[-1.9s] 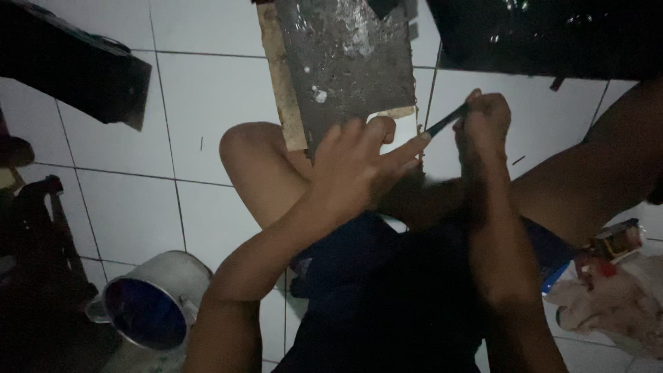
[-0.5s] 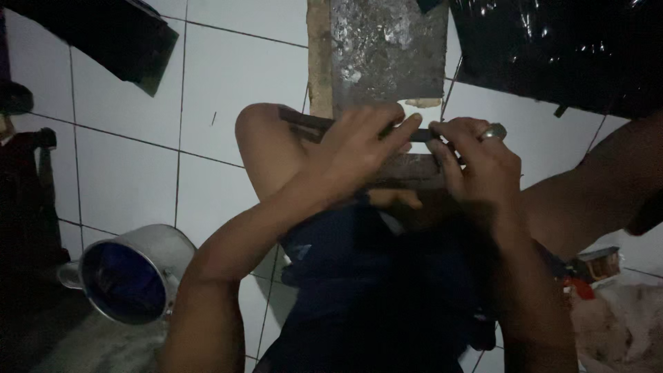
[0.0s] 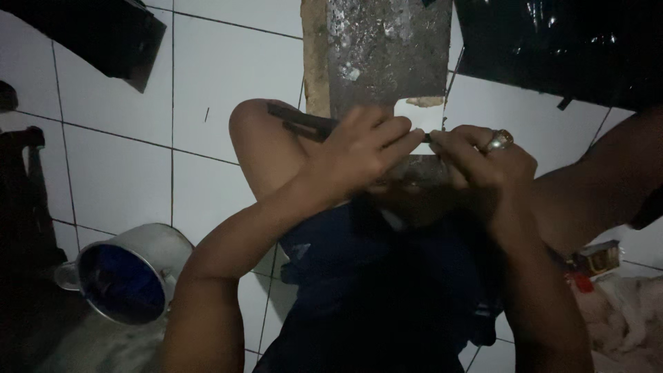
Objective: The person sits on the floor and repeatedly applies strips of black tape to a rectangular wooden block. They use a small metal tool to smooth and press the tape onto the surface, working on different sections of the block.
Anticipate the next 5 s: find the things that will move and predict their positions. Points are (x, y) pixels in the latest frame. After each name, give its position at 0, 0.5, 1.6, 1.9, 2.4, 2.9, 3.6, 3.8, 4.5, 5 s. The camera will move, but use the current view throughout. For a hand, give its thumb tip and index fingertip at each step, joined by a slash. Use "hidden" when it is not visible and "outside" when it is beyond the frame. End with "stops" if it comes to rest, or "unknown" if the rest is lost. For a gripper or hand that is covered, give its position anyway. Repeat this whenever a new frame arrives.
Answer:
black tape strip: (342, 126) (350, 147) (427, 136) (429, 137) (435, 137) (451, 123) hidden hidden hidden hidden
left hand: (406, 169)/(421, 134) (413, 150)/(429, 124) (396, 148)/(416, 136) (394, 149)/(418, 137) (397, 156)/(421, 141) (413, 158)/(443, 134) (390, 103)/(396, 80) outside outside (369, 117)/(369, 110)
right hand: (437, 145)/(436, 132) (453, 125)/(451, 125) (468, 97)/(462, 112) (473, 93)/(467, 107) (474, 90)/(469, 104) (480, 93)/(473, 104) (637, 18)/(634, 21) (611, 5)/(615, 0) (551, 108)/(562, 103) (438, 114)/(446, 90)

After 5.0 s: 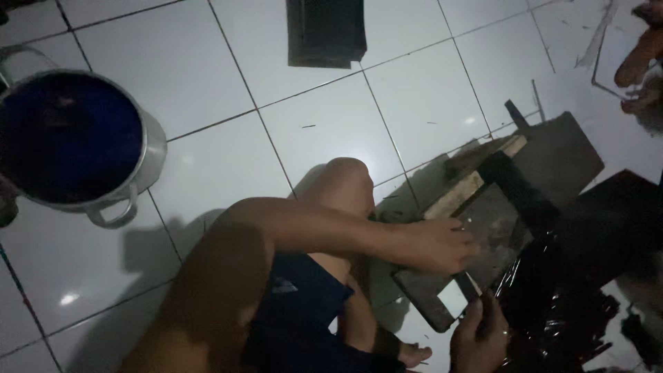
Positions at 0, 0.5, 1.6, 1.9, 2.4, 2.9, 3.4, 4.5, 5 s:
black tape strip: (465, 285) hidden (455, 243) (514, 308) (500, 307) (484, 302) (483, 297) (505, 298) (460, 235)
left hand: (447, 262)/(450, 258) (460, 307)/(470, 295) (490, 305)/(519, 302) (488, 301)/(514, 304) (493, 303)/(516, 306) (493, 310)/(519, 310) (493, 304)/(525, 315) (479, 290)/(515, 295) (477, 292)/(503, 290)
right hand: (475, 305)/(488, 296) (463, 304)/(464, 309) (522, 310)/(515, 308) (529, 314)/(518, 310) (520, 306)/(507, 311) (500, 295)/(485, 299) (491, 292)/(479, 291) (445, 332)/(456, 318) (491, 307)/(505, 298)

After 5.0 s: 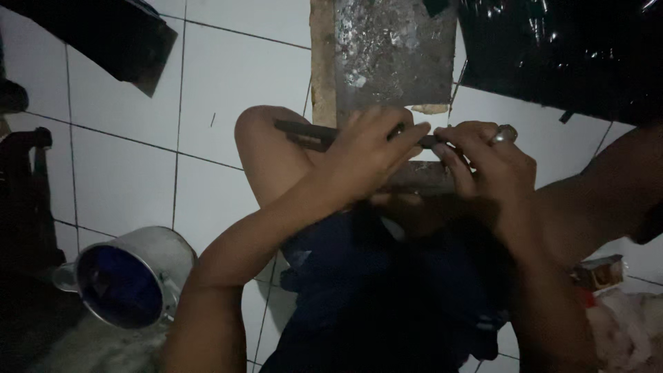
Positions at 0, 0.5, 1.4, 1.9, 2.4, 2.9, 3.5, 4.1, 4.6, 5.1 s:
black tape strip: (342, 135) (344, 138) (431, 145) (436, 145) (443, 146) (448, 143) (473, 129) hidden hidden hidden
left hand: (412, 156)/(427, 129) (404, 162)/(426, 142) (402, 159)/(428, 143) (406, 158)/(429, 144) (407, 162)/(431, 146) (417, 163)/(436, 148) (433, 167)/(463, 143) (402, 10)/outside unknown
right hand: (440, 150)/(440, 130) (454, 163)/(441, 141) (466, 120)/(461, 134) (473, 105)/(469, 122) (479, 100)/(475, 114) (484, 97)/(478, 108) (522, 105)/(516, 102) outside/(662, 38) (602, 85)/(609, 79) (457, 138)/(460, 114)

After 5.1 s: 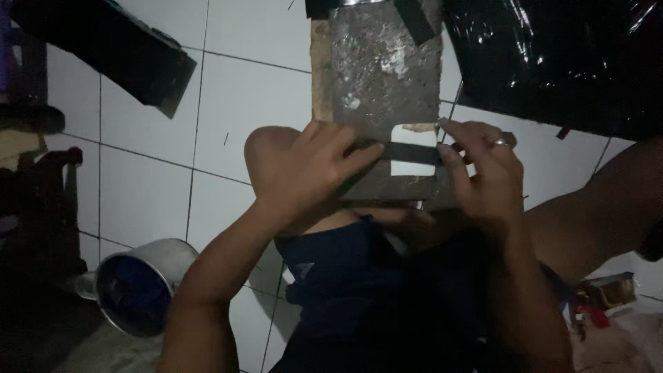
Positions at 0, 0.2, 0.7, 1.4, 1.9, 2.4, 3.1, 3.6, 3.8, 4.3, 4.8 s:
black tape strip: (394, 151) (380, 155) (373, 158) (380, 161) (429, 158) (434, 159) (449, 154) (479, 151) (536, 165) (420, 154) (367, 154)
left hand: (353, 170)/(380, 146) (348, 181)/(364, 155) (405, 166)/(413, 152) (404, 180)/(418, 158) (399, 172)/(418, 159) (404, 170)/(420, 160) (409, 174)/(430, 160) (413, 181)/(445, 161) (433, 183)/(446, 160) (391, 176)/(413, 143) (382, 171)/(401, 144)
right hand: (447, 152)/(449, 128) (437, 161)/(439, 143) (436, 161)/(434, 151) (457, 152)/(451, 151) (454, 138)/(449, 150) (473, 126)/(468, 139) (489, 119)/(481, 129) (549, 141)/(533, 144) (600, 181)/(595, 177) (406, 251)/(422, 218) (434, 165)/(436, 145)

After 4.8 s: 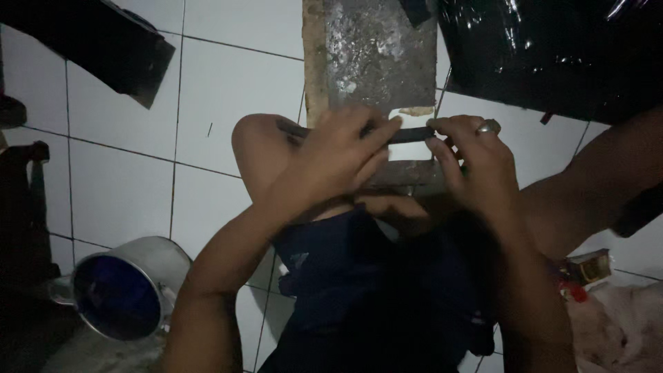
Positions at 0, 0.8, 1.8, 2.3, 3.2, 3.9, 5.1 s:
black tape strip: (365, 133) (336, 141) (421, 142) (428, 143) (439, 131) hidden hidden
small metal tool: hidden hidden (446, 146) hidden hidden hidden (510, 159)
left hand: (380, 150)/(399, 121) (390, 157)/(413, 141) (393, 152)/(413, 141) (395, 153)/(415, 144) (399, 166)/(433, 140) (409, 149)/(427, 129) outside
right hand: (431, 143)/(432, 123) (457, 154)/(433, 139) (457, 113)/(451, 126) (465, 102)/(459, 116) (462, 106)/(464, 105) outside (497, 146)/(498, 143)

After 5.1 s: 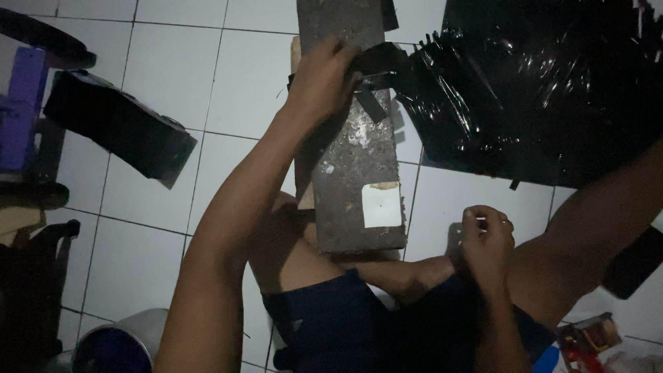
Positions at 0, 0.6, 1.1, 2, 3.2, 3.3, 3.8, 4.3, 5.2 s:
black tape strip: hidden (362, 80) (350, 181) (339, 210) (388, 208) (388, 208) (402, 209) (409, 204) (419, 221)
curved black tape strip: (375, 55) (364, 57) (352, 167) (348, 161) stops
small metal tool: (483, 224) (470, 218) (438, 213) hidden hidden hidden (435, 207) (441, 203) hidden
left hand: (357, 77)/(357, 51) (345, 88)/(348, 77) (334, 186)/(346, 177) (371, 220)/(376, 205) (367, 219)/(382, 206) (369, 220)/(382, 206) (373, 217)/(387, 204) (377, 223)/(391, 203) (417, 222)/(427, 205)
right hand: (469, 212)/(471, 210) (456, 208)/(459, 205) (421, 203)/(424, 197) (392, 214)/(386, 200) (415, 188)/(414, 199) (419, 188)/(417, 199) (440, 181)/(437, 193) (448, 177)/(442, 187) (402, 277)/(414, 258)

